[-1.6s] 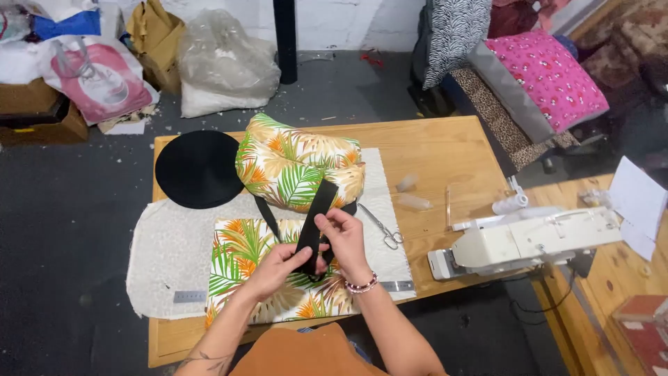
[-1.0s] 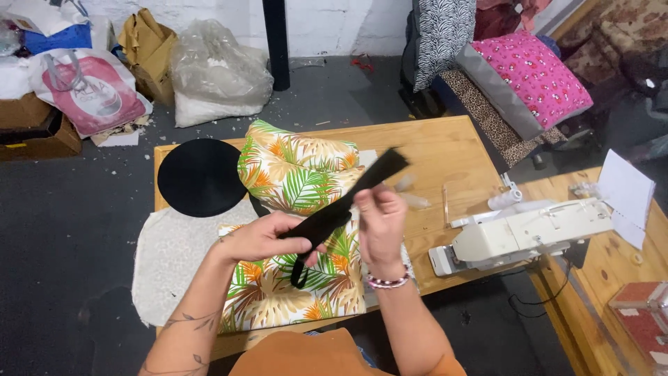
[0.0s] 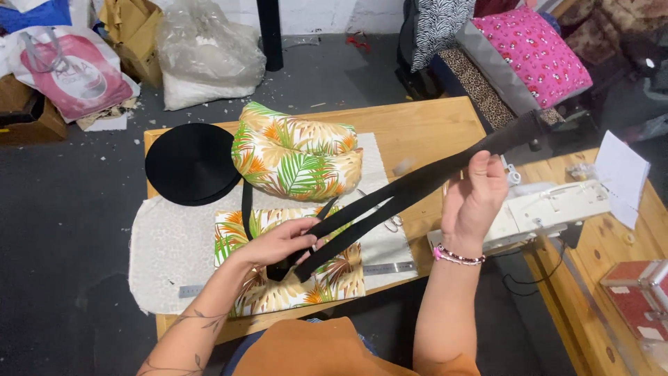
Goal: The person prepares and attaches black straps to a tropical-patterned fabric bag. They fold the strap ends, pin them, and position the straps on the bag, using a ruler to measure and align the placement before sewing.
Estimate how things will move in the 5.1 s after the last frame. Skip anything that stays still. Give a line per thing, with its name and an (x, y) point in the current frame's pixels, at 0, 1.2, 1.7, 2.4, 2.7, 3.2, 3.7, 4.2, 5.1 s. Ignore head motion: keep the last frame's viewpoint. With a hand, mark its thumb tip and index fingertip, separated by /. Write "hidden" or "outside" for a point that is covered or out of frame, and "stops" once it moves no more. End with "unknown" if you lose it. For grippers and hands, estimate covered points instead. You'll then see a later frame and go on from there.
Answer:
black webbing strap: (386, 198) (352, 219) (361, 219) (336, 253) (324, 251) (324, 242) (327, 228) (316, 241) (314, 237)
left hand: (315, 238)/(330, 235) (321, 267)/(331, 280) (324, 271)/(328, 293) (305, 254)/(300, 272) (319, 265)/(311, 281) (305, 251)/(300, 262) (278, 248)/(273, 262) (278, 255)/(270, 269) (274, 241)/(269, 254)
right hand: (490, 153)/(478, 155) (392, 172)/(392, 166) (415, 165)/(411, 166) (382, 210)/(387, 205) (315, 262)/(309, 262) (349, 243)/(346, 243) (399, 218)/(398, 216) (335, 225)/(338, 203) (365, 241)/(365, 237)

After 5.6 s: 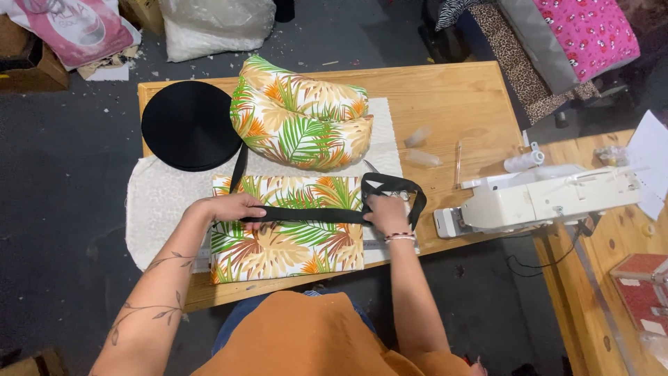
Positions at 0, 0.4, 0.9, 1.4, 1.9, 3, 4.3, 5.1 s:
black webbing strap: (315, 215) (280, 215) (276, 213) (350, 233) (334, 179) (384, 174) (446, 220) (467, 234)
left hand: (267, 215)/(260, 230) (266, 217)/(259, 232) (248, 204)/(248, 198) (340, 248)/(341, 223) (316, 200)/(308, 197) (424, 223)/(423, 237) (431, 238)/(421, 256) (415, 244)/(424, 241)
right hand: (364, 217)/(368, 208) (287, 226)/(284, 208) (301, 223)/(299, 214) (402, 233)/(403, 219) (399, 230)/(401, 225) (421, 218)/(422, 211) (493, 182)/(495, 178) (581, 205)/(594, 201)

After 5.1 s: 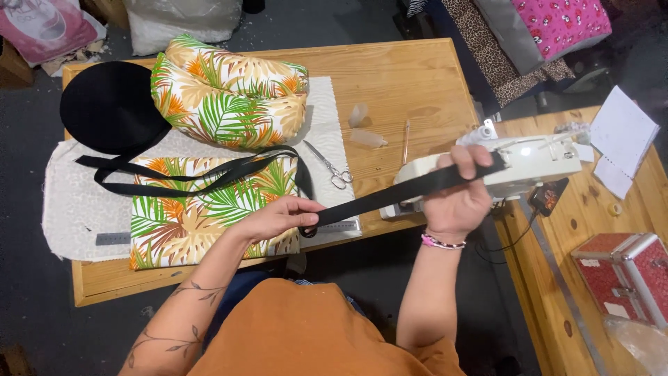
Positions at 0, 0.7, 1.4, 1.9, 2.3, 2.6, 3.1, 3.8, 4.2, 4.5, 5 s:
black webbing strap: (365, 204) (308, 180) (317, 193) (298, 196) (275, 218) (282, 210) (284, 193) (287, 198) (298, 202) (291, 198) (284, 212)
left hand: (318, 218)/(331, 215) (335, 217)/(340, 220) (287, 214)/(275, 233) (271, 220)/(266, 239) (274, 228)/(264, 248) (255, 228)/(256, 253) (232, 212)/(231, 235) (302, 206)/(302, 202) (283, 223)/(273, 237) (268, 217)/(255, 237) (268, 225)/(269, 240)
right hand: (475, 166)/(488, 161) (329, 224)/(329, 203) (370, 156)/(368, 158) (329, 183)/(329, 163) (286, 213)/(284, 209) (323, 179)/(319, 178) (351, 159)/(351, 156) (299, 195)/(302, 191) (319, 184)/(321, 181) (326, 175)/(326, 172) (287, 216)/(281, 185)

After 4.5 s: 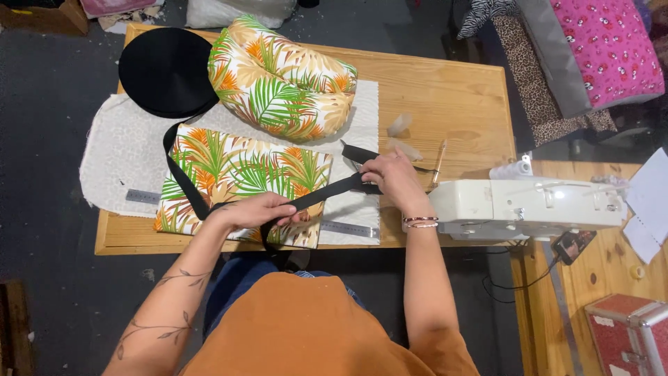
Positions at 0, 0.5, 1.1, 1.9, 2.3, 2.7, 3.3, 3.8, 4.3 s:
black webbing strap: (324, 193) (313, 206) (295, 186) (292, 156) (311, 171) (296, 169) (291, 164) (263, 185) (243, 186)
left hand: (299, 207)/(283, 224) (296, 215)/(294, 230) (272, 185)/(282, 192) (296, 152)/(291, 168) (299, 168)/(287, 181) (264, 161)/(246, 176) (238, 151)/(238, 164) (244, 184)/(237, 190) (233, 181)/(223, 186)
right hand: (361, 178)/(361, 175) (318, 210)/(316, 179) (326, 169)/(328, 165) (305, 155)/(301, 148) (293, 174)/(297, 163) (337, 177)/(338, 170) (356, 183)/(360, 179) (273, 189)/(278, 167) (250, 188)/(250, 188)

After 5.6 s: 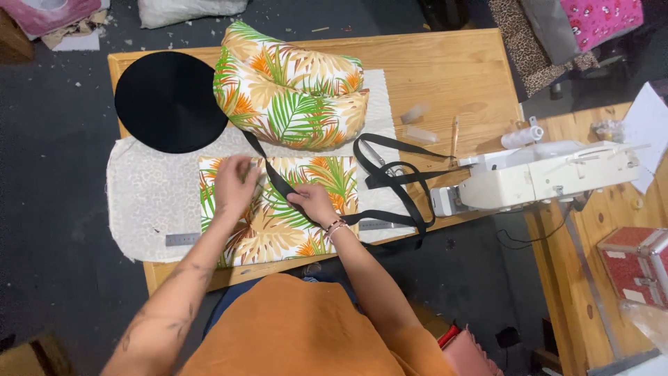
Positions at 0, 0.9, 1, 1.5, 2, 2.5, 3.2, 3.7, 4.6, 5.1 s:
black webbing strap: (284, 190) (285, 193) (285, 192) (304, 233) (308, 238) (305, 234) (307, 233) (293, 233) (274, 238) (275, 238)
metal scissors: (382, 163) (382, 163) (382, 163) (382, 163) (386, 157) (392, 150) (391, 161) (315, 195) (241, 200) (240, 198)
left hand: (260, 171)/(249, 161) (289, 190)/(285, 192) (289, 190)/(285, 192) (269, 196)/(268, 197) (268, 197)/(267, 197) (251, 197)/(254, 199) (249, 195)/(252, 198) (233, 195)/(236, 196) (217, 200)/(221, 199) (217, 199)/(221, 198)
right hand: (286, 196)/(286, 195) (293, 205)/(295, 206) (293, 205)/(295, 204) (375, 174)/(372, 172) (392, 173)/(398, 173) (396, 170)/(400, 169) (413, 166)/(412, 167) (309, 204)/(331, 201) (264, 208)/(281, 208) (253, 210)/(275, 204)

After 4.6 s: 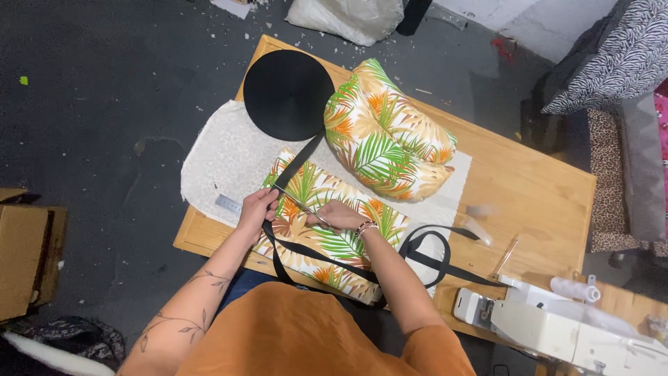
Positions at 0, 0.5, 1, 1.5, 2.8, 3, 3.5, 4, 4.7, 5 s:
black webbing strap: (303, 251) (304, 252) (304, 273) (318, 265) (288, 186) (274, 186) (290, 240) (306, 219) (304, 186) (294, 196)
metal scissors: (301, 206) (301, 203) (386, 213) (431, 219) (415, 222) stops
left hand: (277, 192)/(279, 193) (277, 191)/(280, 192) (299, 196)/(301, 198) (289, 178)/(291, 178) (139, 104)/(136, 96) (110, 100)/(104, 95) (229, 159)/(227, 161) (290, 228)/(290, 233) (245, 169)/(255, 176) (250, 180)/(260, 187)
right hand: (310, 220)/(324, 229) (302, 218)/(322, 223) (386, 214)/(383, 216) (425, 230)/(426, 233) (472, 258)/(468, 250) (445, 275)/(444, 250) (419, 228)/(407, 208) (329, 205)/(324, 194) (350, 238)/(365, 232) (327, 245)/(374, 225)

